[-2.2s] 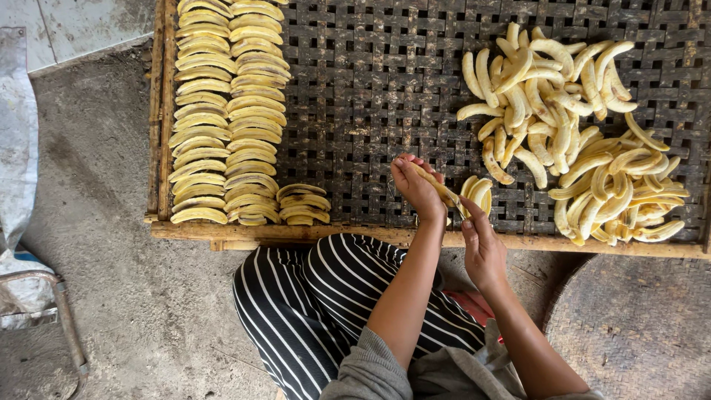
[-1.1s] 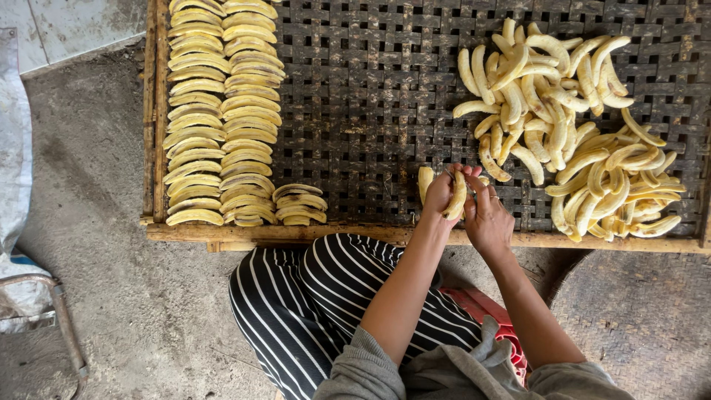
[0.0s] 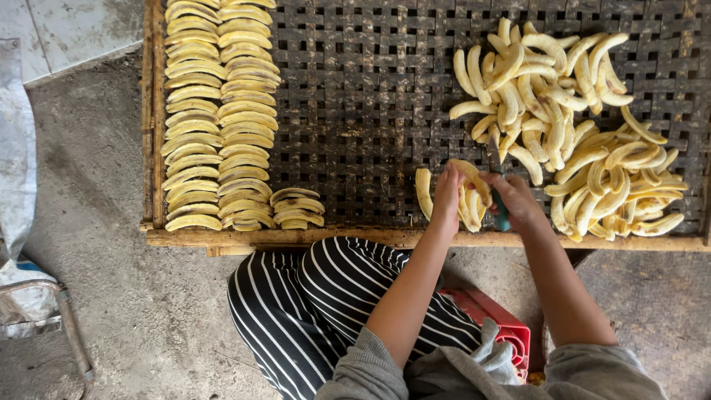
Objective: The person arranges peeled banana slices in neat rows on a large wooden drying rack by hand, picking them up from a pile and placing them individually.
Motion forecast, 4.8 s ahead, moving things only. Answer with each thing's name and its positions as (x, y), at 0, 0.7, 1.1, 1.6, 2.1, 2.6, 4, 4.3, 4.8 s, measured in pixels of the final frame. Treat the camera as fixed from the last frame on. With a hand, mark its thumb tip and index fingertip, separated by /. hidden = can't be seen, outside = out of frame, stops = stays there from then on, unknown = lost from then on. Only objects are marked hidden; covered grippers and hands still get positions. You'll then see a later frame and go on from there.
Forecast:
knife with teal handle: (500, 211) (454, 218) hidden hidden hidden (539, 174) (453, 218) hidden hidden
peeled banana with brown spots: (474, 179) (426, 189) (433, 192) (447, 198) (462, 197) hidden hidden hidden hidden
pale peeled banana: (529, 162) (529, 162) (529, 162) (529, 162) (529, 162) (528, 165) (436, 192) (441, 192) (450, 194)
left hand: (451, 166)/(462, 167) (394, 156)/(410, 159) (405, 156)/(420, 161) (435, 166)/(446, 173) (450, 176)/(468, 169) (476, 173)/(480, 158) (409, 159)/(422, 165) (417, 159)/(428, 166) (440, 172)/(449, 172)
right hand: (483, 175)/(480, 189) (460, 229)/(455, 205) (453, 221)/(453, 197) (459, 204)/(459, 181) (479, 186)/(491, 172) (523, 177)/(543, 184) (459, 223)/(458, 199) (454, 213)/(454, 185) (464, 194)/(462, 174)

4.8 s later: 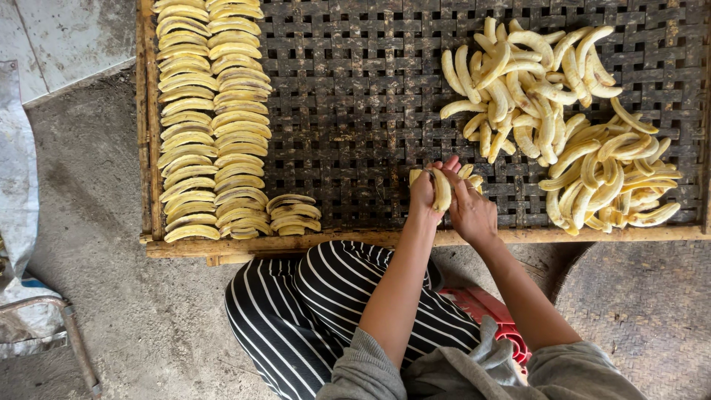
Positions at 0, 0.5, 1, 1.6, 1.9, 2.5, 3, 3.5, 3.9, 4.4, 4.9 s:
knife with teal handle: hidden hidden (505, 134) (477, 202) (449, 218) (437, 209) hidden hidden hidden (509, 169) (447, 219)
pale peeled banana: (441, 189) (452, 200) hidden hidden hidden hidden hidden hidden hidden hidden hidden
curved peeled banana: hidden (495, 138) (494, 140) (444, 180) (417, 179) (414, 176) (428, 178) (444, 187) (453, 181) hidden hidden
peeled banana: hidden hidden hidden hidden hidden (532, 144) (532, 144) (532, 144) (532, 144) (486, 149) (417, 185)
left hand: (432, 168)/(440, 167) (444, 166)/(460, 166) (457, 151)/(464, 143) (418, 151)/(432, 135) (382, 152)/(396, 133) (384, 149)/(396, 145) (408, 149)/(421, 150) (436, 163)/(445, 159) (444, 155)/(451, 148) (450, 144)/(447, 132) (377, 151)/(392, 138)
right hand: (455, 188)/(451, 168) (499, 155)/(520, 141) (487, 138)/(498, 154) (467, 187)/(455, 200) (456, 229)/(454, 201) (442, 216)/(439, 191) (443, 193)/(441, 170) (457, 183)/(457, 166) (519, 127)/(553, 115) (493, 155)/(490, 168) (450, 225)/(447, 197)

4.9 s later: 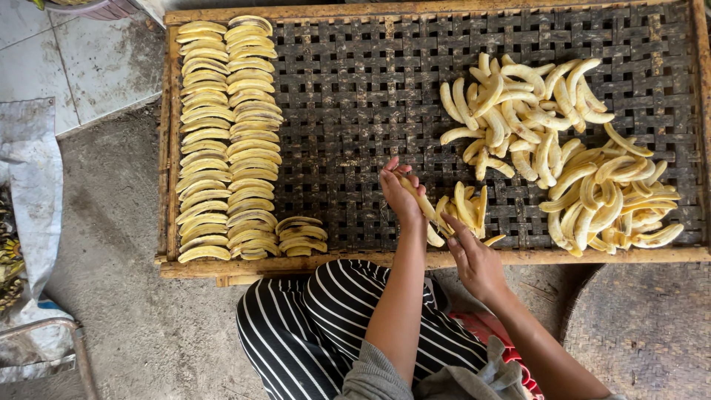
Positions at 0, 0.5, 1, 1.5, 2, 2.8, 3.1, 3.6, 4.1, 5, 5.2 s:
knife with teal handle: (449, 233) (440, 229) (436, 219) (441, 229) (450, 219) hidden hidden (547, 162) (471, 200) (439, 226) (438, 226)
peeled banana: (420, 200) (420, 199) (429, 199) (440, 210) (441, 209) (448, 213) (454, 192) hidden hidden hidden hidden
long peeled banana: hidden hidden hidden hidden (540, 157) (540, 157) (540, 157) (546, 152) (445, 197) (416, 194) (417, 195)
left hand: (383, 173)/(397, 161) (388, 171)/(401, 166) (407, 170)/(419, 166) (435, 178)/(447, 178) (436, 180)/(446, 180) (443, 189)/(453, 182) (442, 183)/(459, 177) (438, 169)/(442, 155) (422, 168)/(435, 154) (384, 175)/(396, 163) (388, 175)/(399, 164)
right hand: (451, 239)/(448, 213) (446, 233)/(439, 211) (443, 223)/(443, 203) (449, 230)/(449, 207) (450, 223)/(451, 205) (459, 202)/(460, 187) (483, 177)/(502, 159) (535, 162)/(554, 166) (452, 199)/(456, 205) (444, 235)/(441, 209) (442, 233)/(441, 206)

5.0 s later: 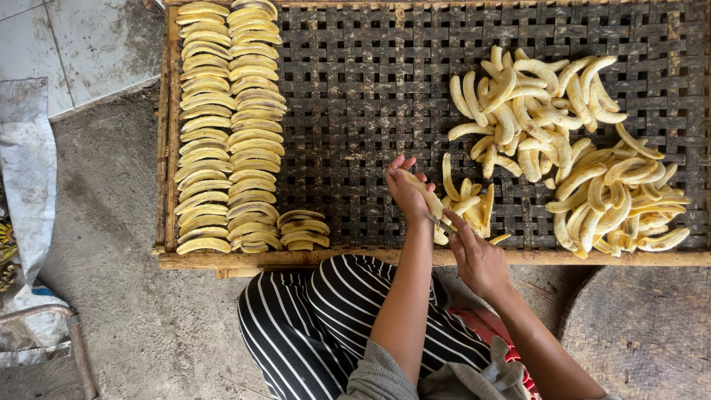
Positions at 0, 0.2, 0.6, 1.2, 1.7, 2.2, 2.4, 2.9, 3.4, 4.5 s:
knife with teal handle: (447, 227) (446, 227) (444, 215) hidden hidden (575, 148) (573, 155) (478, 205) hidden hidden
long peeled banana: (424, 193) (425, 193) (431, 197) (446, 202) (455, 210) hidden hidden hidden hidden hidden
curved peeled banana: hidden hidden hidden hidden (564, 151) (564, 151) (562, 147) (459, 182) (429, 185) (449, 196)
left hand: (390, 170)/(403, 158) (394, 170)/(406, 159) (407, 171)/(417, 163) (434, 174)/(446, 169) (445, 182)/(459, 176) (460, 168)/(455, 157) (466, 169)/(462, 159) (442, 160)/(449, 149) (397, 161)/(412, 158) (445, 172)/(450, 172)
right hand: (452, 237)/(450, 209) (450, 234)/(450, 206) (447, 222)/(447, 198) (456, 203)/(456, 183) (465, 197)/(469, 182) (555, 151)/(579, 150) (556, 158)/(570, 169) (469, 196)/(468, 211) (455, 220)/(450, 197) (459, 192)/(460, 176)

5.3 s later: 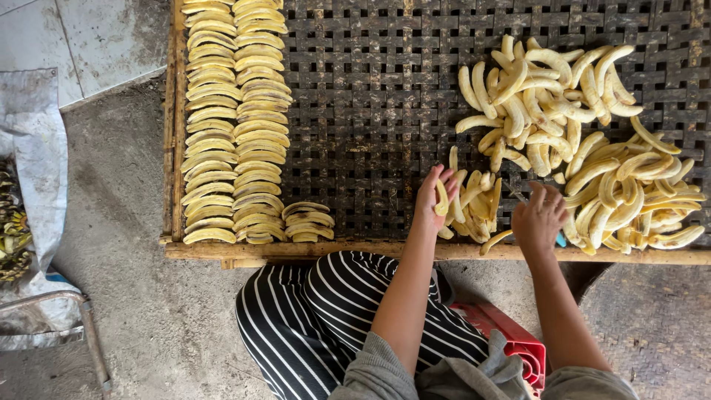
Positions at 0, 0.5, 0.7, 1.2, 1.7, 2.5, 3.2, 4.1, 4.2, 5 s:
curved peeled banana: (441, 198) (395, 202) (301, 195) (262, 183) (273, 182) (246, 175) (245, 170) (292, 166) (293, 170) (296, 172)
banana slice: hidden hidden (420, 150) (294, 185) (303, 190) stops
banana slice: hidden hidden hidden hidden hidden (345, 177) (315, 178) (298, 180) stops
left hand: (438, 169)/(442, 167) (388, 174)/(397, 168) (294, 161)/(302, 153) (248, 160)/(252, 150) (263, 156)/(269, 149) (230, 152)/(235, 141) (232, 147)/(240, 137) (250, 147)/(246, 147) (252, 146)/(250, 145) (237, 150)/(239, 146)
right hand: (522, 203)/(531, 186) (471, 172)/(471, 165) (420, 156)/(420, 152) (295, 185)/(299, 178) (366, 161)/(373, 158) (347, 174)/(347, 175) (312, 169)/(315, 166) (305, 160)/(304, 158) (306, 163)/(302, 160) (358, 179)/(375, 163)

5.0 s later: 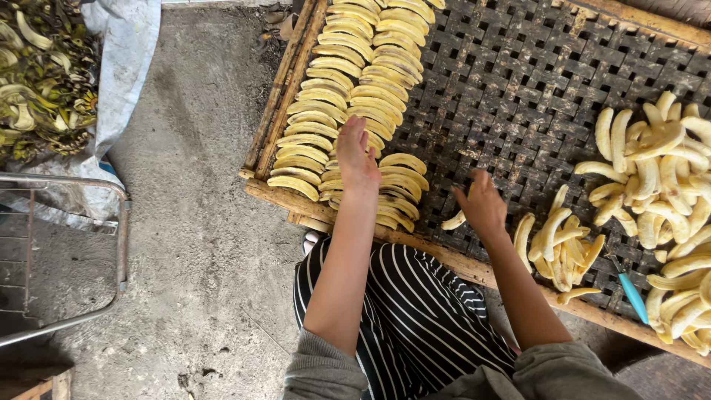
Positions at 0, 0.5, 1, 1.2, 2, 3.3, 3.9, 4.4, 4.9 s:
curved banana slice: (458, 219) (458, 219) (458, 219) (458, 219) (458, 219) (457, 216) (412, 145) (414, 161) (414, 161)
left hand: (359, 121)/(356, 114) (348, 123)/(349, 113) (348, 122)/(352, 113) (349, 121)/(353, 112) (355, 119)/(362, 110) (362, 117)/(368, 110) (357, 117)/(363, 110) (379, 118)/(387, 116) (387, 122)/(392, 120)
right hand: (452, 189)/(475, 178) (405, 181)/(419, 164) (423, 189)/(429, 182) (422, 183)/(429, 181) (415, 167)/(424, 152) (463, 194)/(483, 171) (431, 143)/(428, 140) (444, 159)/(449, 150) (538, 237)/(559, 218)

